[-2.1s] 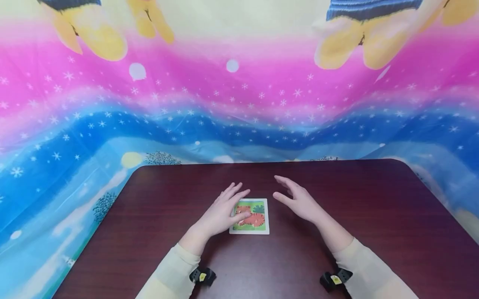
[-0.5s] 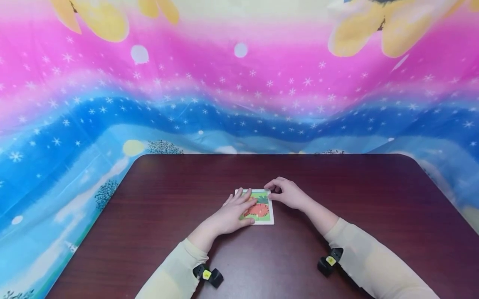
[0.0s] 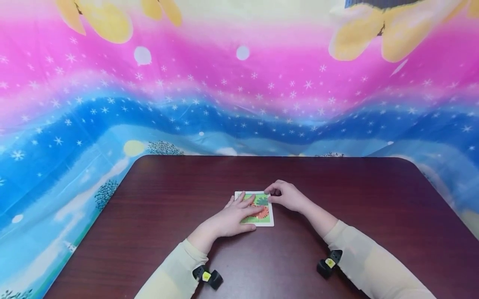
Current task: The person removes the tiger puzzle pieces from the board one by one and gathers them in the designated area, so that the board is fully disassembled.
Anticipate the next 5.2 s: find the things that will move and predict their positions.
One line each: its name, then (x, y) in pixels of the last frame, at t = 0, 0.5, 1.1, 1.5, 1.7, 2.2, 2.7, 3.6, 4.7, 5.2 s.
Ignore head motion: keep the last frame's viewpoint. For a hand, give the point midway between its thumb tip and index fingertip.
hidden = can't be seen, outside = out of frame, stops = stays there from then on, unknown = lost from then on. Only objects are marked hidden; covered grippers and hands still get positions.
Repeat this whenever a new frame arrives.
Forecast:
green corner puzzle piece: (262, 199) (262, 199) (262, 199) (262, 199) (262, 199) (262, 200) (262, 200) (262, 198) (273, 182) (286, 178)
right hand: (269, 197) (268, 198) (269, 197) (270, 197) (270, 196) (270, 197) (270, 196) (268, 195) (279, 179) (291, 175)

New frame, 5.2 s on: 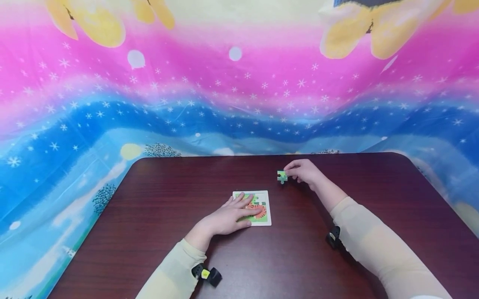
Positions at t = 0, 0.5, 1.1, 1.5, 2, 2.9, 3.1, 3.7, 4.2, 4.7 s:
right hand: (287, 173) (290, 171) (289, 172) (289, 173) (290, 172) (287, 170) (286, 169) (280, 174) (272, 183) (267, 196)

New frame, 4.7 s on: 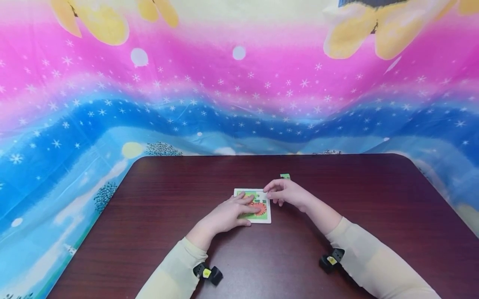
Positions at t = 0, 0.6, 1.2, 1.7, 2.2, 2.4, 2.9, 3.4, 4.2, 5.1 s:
orange tiger edge puzzle piece: (261, 205) (261, 205) (261, 205) (261, 205) (261, 205) (260, 205) (261, 205) (261, 204) (261, 195) (274, 177)
right hand: (268, 195) (266, 199) (267, 201) (266, 201) (267, 200) (267, 200) (267, 200) (267, 198) (268, 190) (282, 173)

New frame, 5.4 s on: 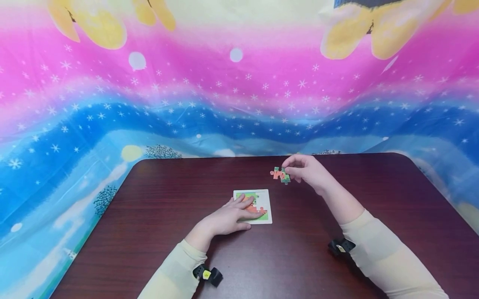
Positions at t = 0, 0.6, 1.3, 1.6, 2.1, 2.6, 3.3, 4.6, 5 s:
orange tiger edge puzzle piece: (278, 174) (290, 170) (302, 168) (304, 171) (303, 173) (301, 176) stops
right hand: (287, 169) (299, 166) (310, 164) (311, 166) (310, 168) (308, 171) (307, 171) (307, 170) (307, 166)

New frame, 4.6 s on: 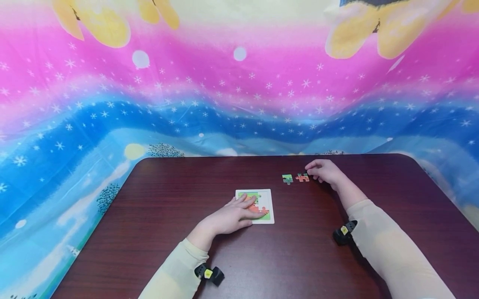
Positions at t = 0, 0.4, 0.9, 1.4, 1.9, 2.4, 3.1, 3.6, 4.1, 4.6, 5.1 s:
right hand: (310, 170) (310, 166) (306, 164) (301, 165) (291, 174) (283, 182) (272, 197) (268, 204) (267, 206) stops

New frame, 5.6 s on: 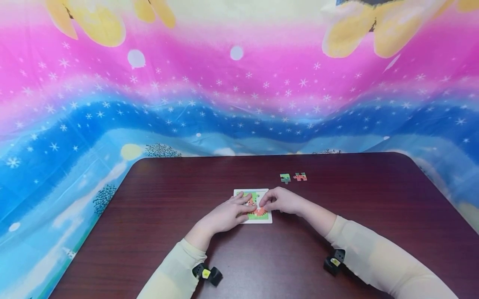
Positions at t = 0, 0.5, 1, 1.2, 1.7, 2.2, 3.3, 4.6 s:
orange and green corner puzzle piece: (262, 214) (262, 214) (262, 213) (262, 213) (261, 212) (261, 209) (279, 186) (312, 169)
right hand: (266, 209) (265, 209) (266, 209) (265, 209) (265, 207) (264, 203) (283, 180) (317, 163)

